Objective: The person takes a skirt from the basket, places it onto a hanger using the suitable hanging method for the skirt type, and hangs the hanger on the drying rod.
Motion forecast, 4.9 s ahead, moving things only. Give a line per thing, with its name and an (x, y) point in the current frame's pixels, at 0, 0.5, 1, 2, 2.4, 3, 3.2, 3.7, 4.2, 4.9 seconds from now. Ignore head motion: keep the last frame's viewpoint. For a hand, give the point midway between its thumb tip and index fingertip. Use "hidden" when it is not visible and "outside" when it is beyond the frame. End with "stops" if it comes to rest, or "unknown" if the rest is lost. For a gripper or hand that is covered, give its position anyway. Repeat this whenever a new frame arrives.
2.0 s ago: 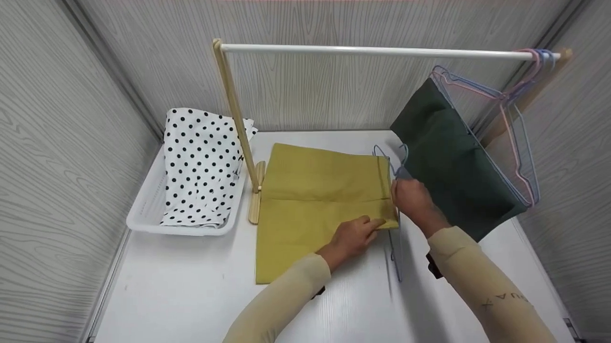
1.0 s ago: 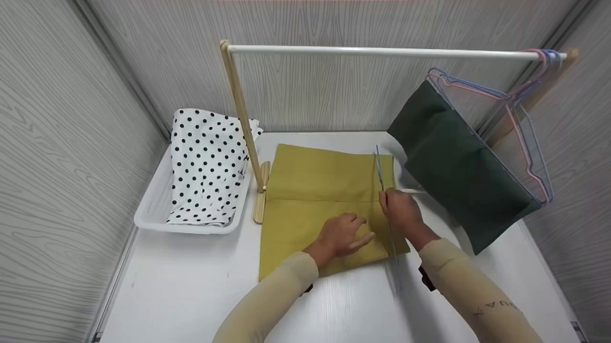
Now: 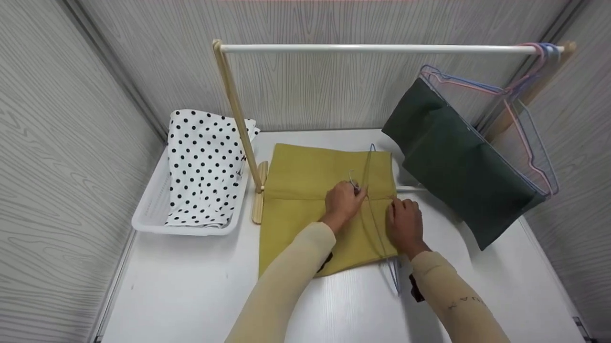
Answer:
blue wire hanger: (370, 205) (374, 206) (363, 207) (348, 206) (335, 205) (328, 203) stops
left hand: (357, 189) (366, 188) (353, 185) (342, 181) (331, 179) (323, 177) (322, 177) (320, 177) (320, 178) (324, 174)
right hand: (387, 202) (388, 211) (386, 211) (387, 210) (386, 210) (387, 210) (387, 210) (387, 211) (384, 211) (329, 209)

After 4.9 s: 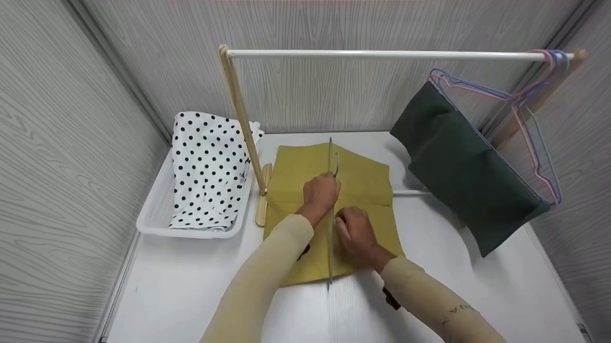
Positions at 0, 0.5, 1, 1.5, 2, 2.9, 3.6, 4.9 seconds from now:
mustard yellow skirt: (330, 212) (331, 210) (345, 201) (364, 194) (391, 173) (454, 159) (454, 172) (443, 171)
blue wire hanger: (331, 208) (339, 189) (369, 173) (388, 161) (428, 126) (512, 114) (507, 126) (481, 168)
left hand: (329, 178) (326, 164) (261, 198) (233, 224) (231, 223) (232, 222) (233, 223) (217, 218)
right hand: (334, 213) (337, 196) (368, 181) (388, 169) (436, 146) (519, 127) (510, 143) (460, 44)

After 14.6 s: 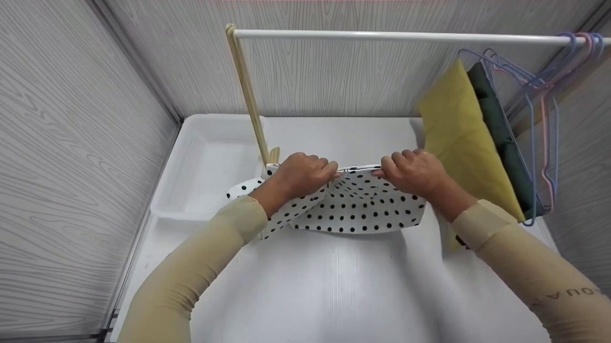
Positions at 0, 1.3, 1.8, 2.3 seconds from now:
left hand: (329, 168) (322, 173) (304, 169) (287, 161)
right hand: (379, 166) (377, 173) (399, 169) (412, 169)

